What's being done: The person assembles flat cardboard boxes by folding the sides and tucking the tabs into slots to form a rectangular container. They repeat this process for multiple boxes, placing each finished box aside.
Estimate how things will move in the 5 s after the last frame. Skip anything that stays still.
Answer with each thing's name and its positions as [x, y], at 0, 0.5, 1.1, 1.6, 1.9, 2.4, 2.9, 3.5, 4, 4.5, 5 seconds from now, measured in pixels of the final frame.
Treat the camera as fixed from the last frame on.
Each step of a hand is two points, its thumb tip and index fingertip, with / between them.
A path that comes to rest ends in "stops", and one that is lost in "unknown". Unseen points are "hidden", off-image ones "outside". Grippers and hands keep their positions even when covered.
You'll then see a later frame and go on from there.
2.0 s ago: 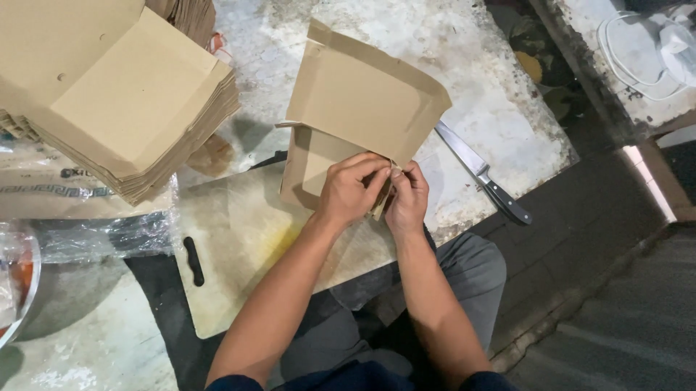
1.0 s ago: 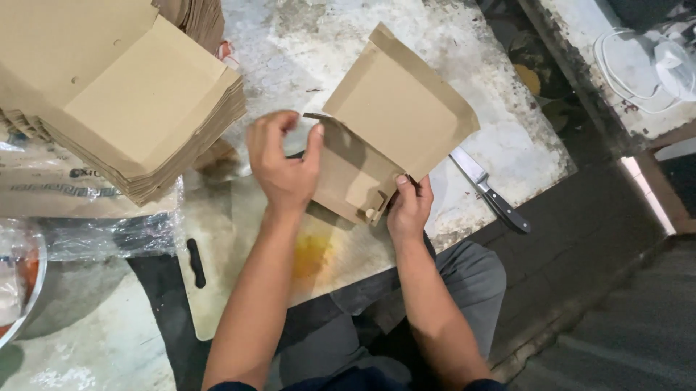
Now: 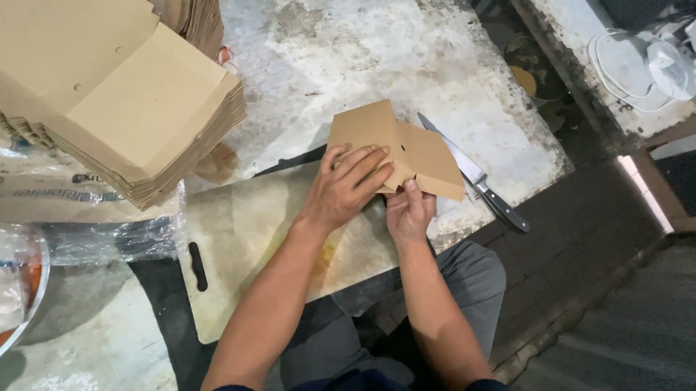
brown cardboard box: [394, 150] [396, 150] [404, 158] [403, 163] [402, 163] [399, 161] [398, 157] [397, 161] [395, 158] stops
left hand: [389, 179]/[397, 164] [385, 177]/[385, 175] [398, 183]/[393, 180] [391, 182]/[393, 177] [392, 184]/[392, 178] [395, 184]/[389, 182] [394, 182]/[388, 179] [396, 184]/[390, 182] [393, 181]/[389, 181] [395, 182]/[391, 181] [398, 185]/[396, 182]
right hand: [417, 177]/[417, 158] [411, 175]/[411, 175] [408, 177]/[417, 163] [399, 185]/[410, 164] [400, 186]/[408, 167] [397, 185]/[403, 169] [397, 187]/[402, 170] [404, 181]/[397, 163] [399, 181]/[395, 170] [401, 182]/[396, 167] [401, 182]/[400, 163]

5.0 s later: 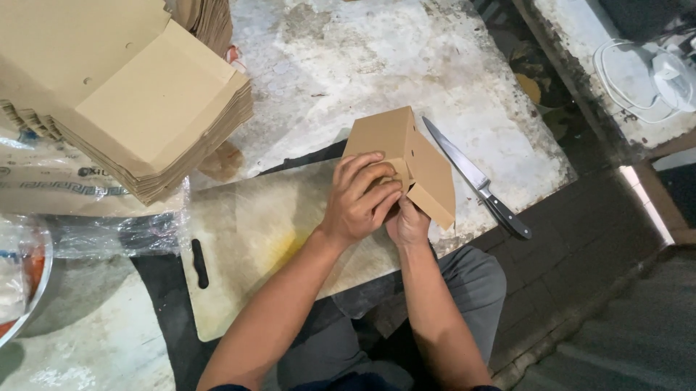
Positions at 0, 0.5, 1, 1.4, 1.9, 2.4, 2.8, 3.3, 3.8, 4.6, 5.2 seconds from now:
left hand: [403, 189]/[401, 186] [405, 193]/[405, 188] [404, 191]/[408, 186] [402, 191]/[407, 175] [400, 191]/[405, 177] [400, 190]/[404, 177] [400, 189]/[402, 179] [396, 186]/[402, 178] [400, 190]/[416, 171] stops
right hand: [406, 187]/[404, 167] [407, 189]/[404, 169] [410, 188]/[404, 169] [410, 187]/[405, 170] [407, 186]/[404, 169] [408, 185]/[406, 170] [408, 184]/[406, 169] [409, 185]/[408, 167] [404, 185]/[414, 167] stops

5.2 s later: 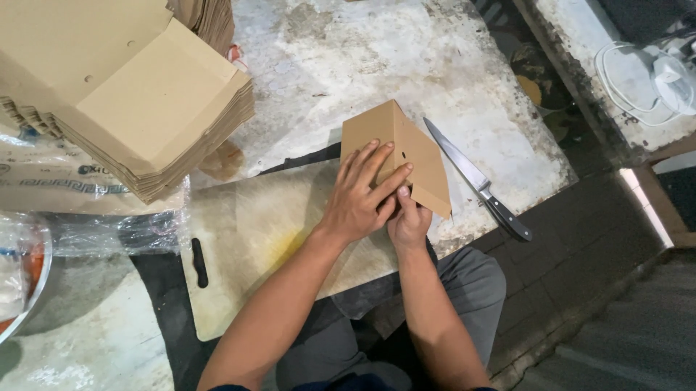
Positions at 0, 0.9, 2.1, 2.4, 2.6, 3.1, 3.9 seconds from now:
brown cardboard box: [398, 152] [401, 174] [392, 197] [378, 193] [375, 184] [408, 181] [363, 156]
left hand: [396, 190]/[415, 167] [383, 183]/[374, 149] [371, 183]/[372, 157] [363, 179]/[358, 163] [356, 162]/[350, 155] [366, 167]/[354, 132] [407, 197]/[389, 191]
right hand: [407, 184]/[415, 162] [428, 184]/[443, 169] [450, 189]/[440, 156] [422, 200]/[423, 160] [418, 189]/[421, 174] [449, 182]/[448, 186] [401, 189]/[406, 171]

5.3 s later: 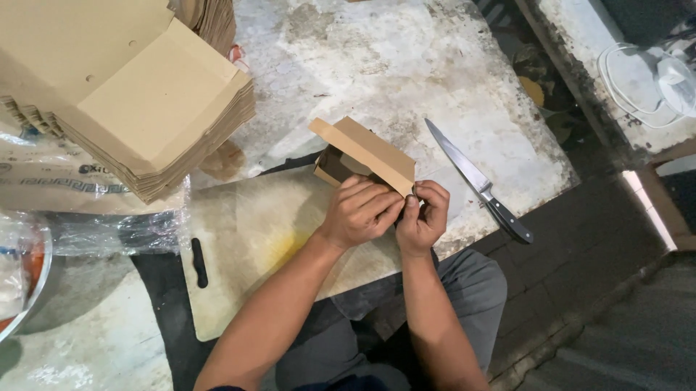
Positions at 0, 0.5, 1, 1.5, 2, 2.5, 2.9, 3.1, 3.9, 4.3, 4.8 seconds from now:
left hand: [403, 196]/[401, 198] [400, 192]/[398, 198] [398, 192]/[398, 198] [400, 193]/[398, 198] [397, 190]/[396, 197] [397, 193]/[397, 200] [401, 195]/[404, 198] [401, 193]/[405, 192] [395, 193]/[408, 192] [388, 187]/[390, 199] [390, 190]/[377, 208]
right hand: [414, 194]/[419, 191] [413, 194]/[414, 192] [411, 194]/[411, 194] [411, 194]/[411, 193] [410, 195]/[410, 194] [409, 197]/[411, 195] [412, 197]/[413, 197] [410, 196]/[410, 197] [403, 200]/[407, 195] [388, 201]/[395, 199] [393, 200]/[402, 202]

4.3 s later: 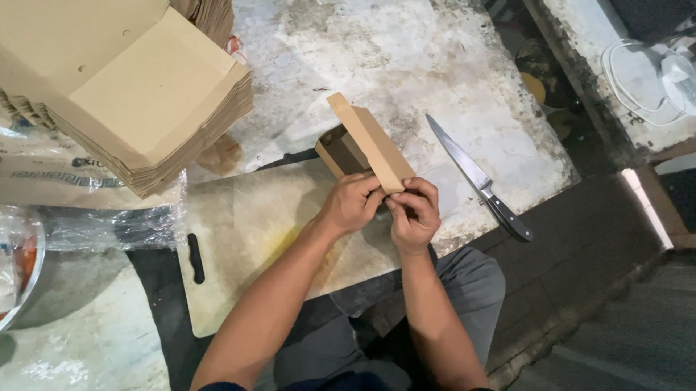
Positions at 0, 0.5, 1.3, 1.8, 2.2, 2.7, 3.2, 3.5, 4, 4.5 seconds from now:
brown cardboard box: [364, 150] [362, 152] [362, 154] [361, 156] [361, 156] [380, 174] [391, 186] stops
left hand: [389, 183]/[391, 195] [390, 186]/[377, 204] [404, 195]/[393, 204] [410, 197]/[396, 205] [409, 197]/[394, 204] [362, 170]/[339, 149] [376, 182]/[384, 149] [379, 185]/[387, 154] [380, 186]/[386, 159] [370, 182]/[377, 161]
right hand: [388, 197]/[395, 195] [393, 196]/[402, 198] [395, 191]/[415, 185] [400, 195]/[414, 184] [399, 196]/[412, 184] [425, 189]/[451, 180] [441, 187]/[450, 184] [439, 186]/[450, 184] [438, 186]/[448, 186] [435, 187]/[467, 182]

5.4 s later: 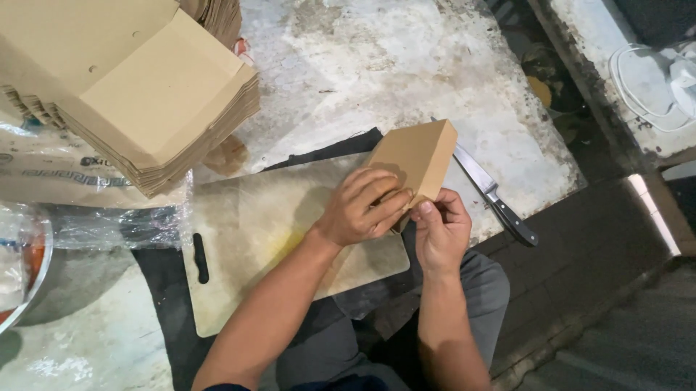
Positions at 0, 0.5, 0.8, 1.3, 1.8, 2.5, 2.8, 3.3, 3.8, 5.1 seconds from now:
brown cardboard box: [408, 172] [409, 172] [415, 171] [422, 174] [420, 174] stops

